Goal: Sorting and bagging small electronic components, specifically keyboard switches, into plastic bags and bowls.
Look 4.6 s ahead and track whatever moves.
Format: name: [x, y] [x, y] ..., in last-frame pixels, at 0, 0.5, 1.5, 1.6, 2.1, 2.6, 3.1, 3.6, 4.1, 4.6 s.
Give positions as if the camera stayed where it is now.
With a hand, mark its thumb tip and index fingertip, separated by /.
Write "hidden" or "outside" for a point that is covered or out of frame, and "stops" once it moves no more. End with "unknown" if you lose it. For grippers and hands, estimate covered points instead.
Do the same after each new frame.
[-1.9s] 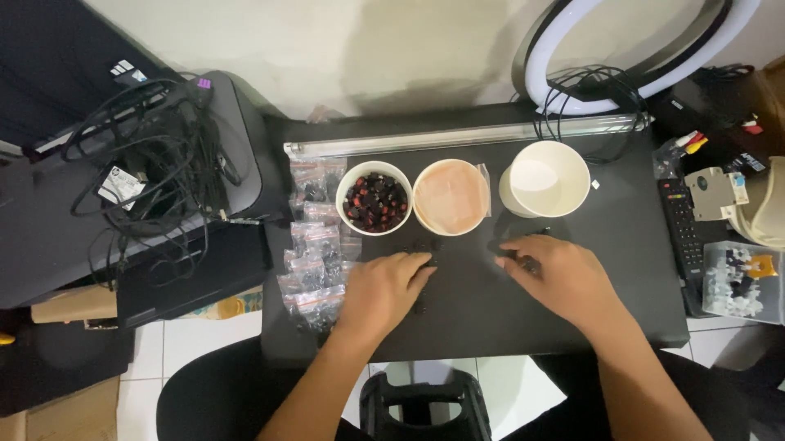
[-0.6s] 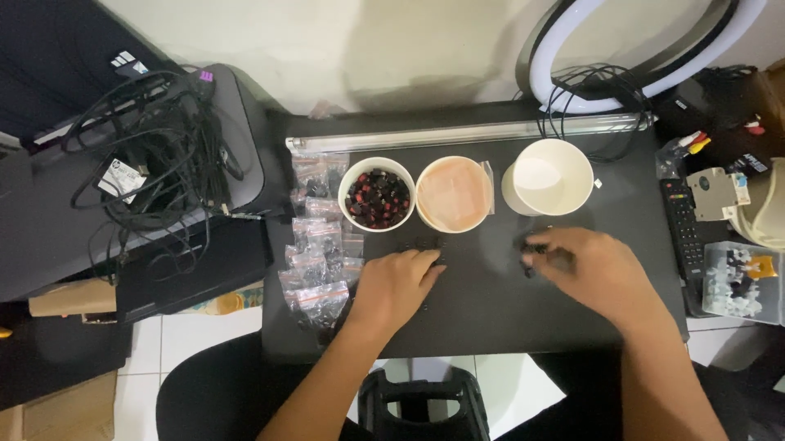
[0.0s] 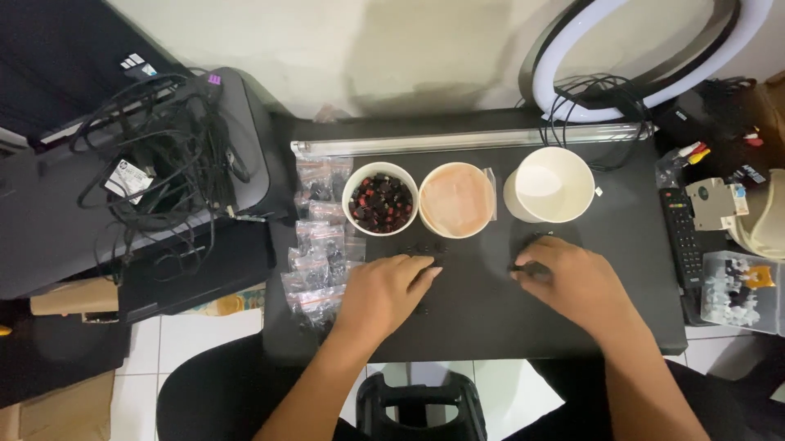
small black keyboard switch: [515, 267] [463, 280] [438, 279] stops
small black keyboard switch: hidden hidden hidden hidden [531, 277] [527, 279] [461, 280] [460, 289] [436, 299] [439, 297]
left hand: [434, 271]/[429, 263] [451, 292]/[449, 277] [437, 287]/[435, 276] [436, 288]/[434, 275] [437, 289]/[436, 276] [440, 290]/[436, 280] [452, 293]/[451, 278] [453, 298]/[454, 287] [438, 308]/[438, 298] [440, 305]/[439, 294]
right hand: [524, 282]/[521, 263] [476, 289]/[466, 260] [494, 266]/[488, 249] [493, 265]/[488, 249] [531, 250]/[530, 246] [531, 286]/[528, 284] [472, 283]/[468, 277] [470, 290]/[462, 287] [490, 259]/[484, 259] [489, 261]/[484, 264]

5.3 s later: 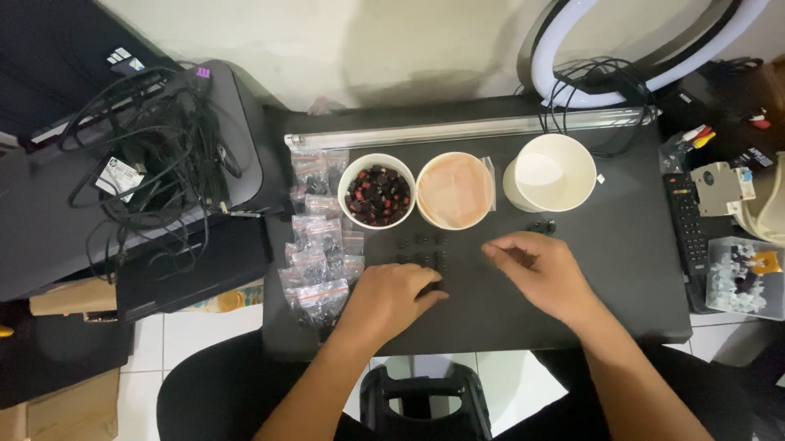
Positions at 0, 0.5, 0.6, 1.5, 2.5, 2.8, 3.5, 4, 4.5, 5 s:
small black keyboard switch: hidden hidden hidden [531, 241] [482, 261] [448, 293] [450, 300] [440, 297] stops
left hand: [439, 292]/[439, 281] [437, 276]/[438, 270] [437, 275]/[438, 269] [440, 277]/[432, 284] [449, 284]/[450, 278] [440, 278]/[442, 276] [439, 279]/[440, 281] [433, 277]/[435, 277] [431, 278]/[432, 280] [438, 281]/[419, 293]
right hand: [491, 248]/[486, 250] [526, 228]/[523, 234] [525, 230]/[522, 236] [539, 254]/[530, 237] [487, 267]/[483, 257] [451, 304]/[459, 288] [457, 311]/[457, 296] [448, 305]/[451, 289] [448, 287]/[452, 283] [531, 253]/[537, 242]

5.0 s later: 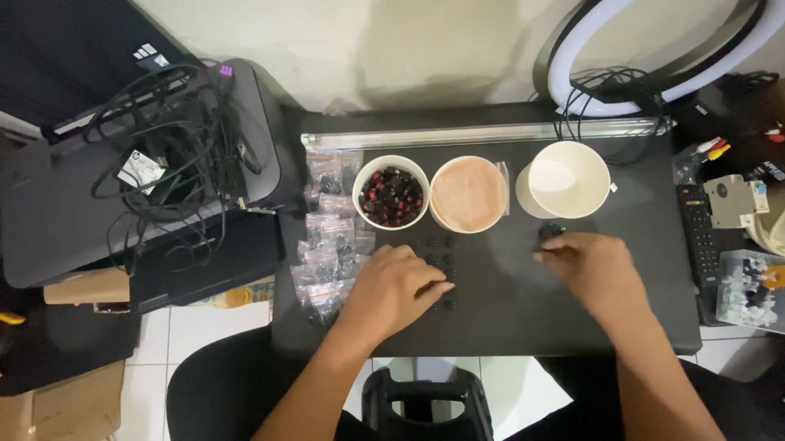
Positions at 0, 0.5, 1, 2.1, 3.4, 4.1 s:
small black keyboard switch: [542, 249] [473, 245] [468, 246] stops
small black keyboard switch: hidden hidden [543, 233] [535, 237] [467, 260] [466, 260]
left hand: [448, 286]/[429, 296] [439, 287]/[435, 290] [433, 287]/[430, 290] [442, 284]/[437, 281] stops
right hand: [540, 260]/[546, 250] [480, 246]/[475, 240] [477, 252]/[472, 243] [544, 252]/[540, 241] [476, 267]/[474, 259] [542, 248]/[552, 240]

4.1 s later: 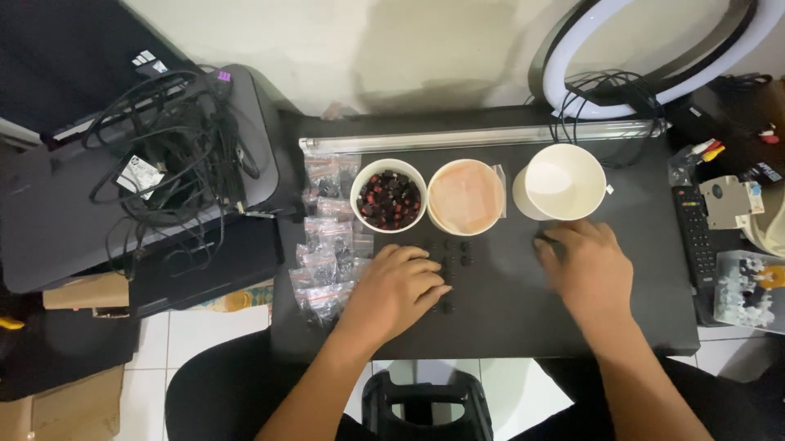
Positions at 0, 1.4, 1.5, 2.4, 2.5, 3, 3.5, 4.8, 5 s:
small black keyboard switch: [543, 236] [468, 274] stops
small black keyboard switch: [557, 236] [557, 236] [557, 236] [543, 241] [525, 254] [494, 280] [490, 288] [470, 289] [470, 290]
right hand: [541, 249]/[551, 240] [477, 280]/[481, 277] [478, 279]/[481, 276] [542, 250]/[552, 238] [520, 258]/[530, 249] [495, 283]/[492, 277] [493, 295]/[492, 285] [475, 295]/[478, 292] [473, 293]/[476, 290]

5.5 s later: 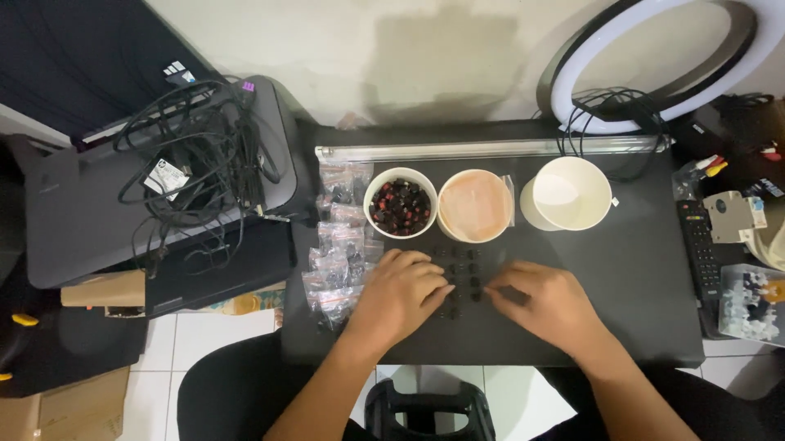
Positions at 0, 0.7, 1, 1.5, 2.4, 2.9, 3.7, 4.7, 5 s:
paper cup of black and red switches: [400, 203] [400, 203] [400, 203] [400, 203] [400, 203] [402, 203] [392, 215] [311, 206] [316, 205]
empty white paper cup: [568, 194] [568, 194] [568, 194] [568, 194] [568, 194] [568, 192] [567, 203] [406, 221] [401, 217]
left hand: [451, 290]/[443, 289] [457, 280]/[445, 282] [412, 239]/[401, 268] [402, 230]/[416, 251] [429, 251]/[398, 182] [424, 236]/[376, 171] [421, 248]/[349, 184] [345, 234]/[241, 184] [349, 234]/[246, 183]
right hand: [490, 293]/[492, 289] [486, 290]/[490, 288] [489, 288]/[492, 285] [541, 242]/[555, 220] [543, 229]/[557, 198] [533, 219]/[620, 173] [525, 230]/[626, 185] [395, 261]/[426, 191] [388, 249]/[411, 189]

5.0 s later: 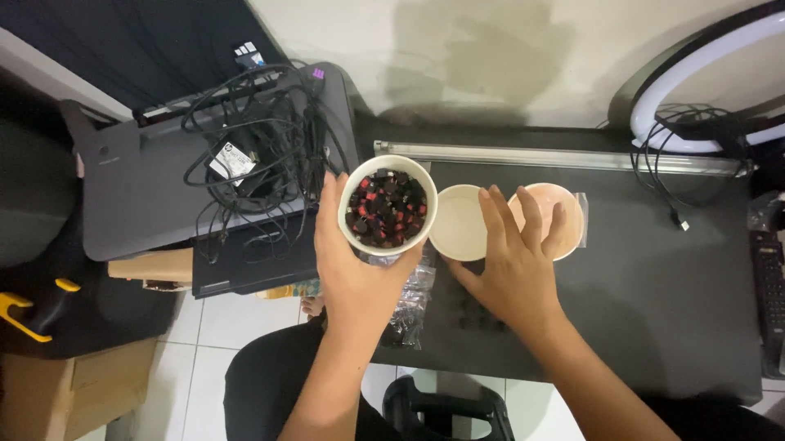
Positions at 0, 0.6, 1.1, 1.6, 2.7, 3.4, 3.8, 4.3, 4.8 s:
paper cup of black and red switches: [388, 206] [421, 214] [530, 273] [561, 279] [631, 239] [639, 242] [656, 250] [670, 256] [671, 262]
left hand: [421, 240]/[327, 179] [445, 253]/[367, 183] [542, 317]/[513, 228] [564, 343]/[522, 244] [555, 327]/[549, 317] [588, 288]/[575, 293] [620, 260]/[605, 270] [634, 276]/[621, 288] [634, 285]/[627, 288]
right hand: [448, 255]/[484, 197] [466, 265]/[503, 212] [580, 274]/[565, 237] [618, 279]/[598, 256] [687, 242]/[665, 233] [684, 242]/[665, 237] [703, 265]/[693, 237] [717, 281]/[707, 244] [712, 296]/[709, 236]

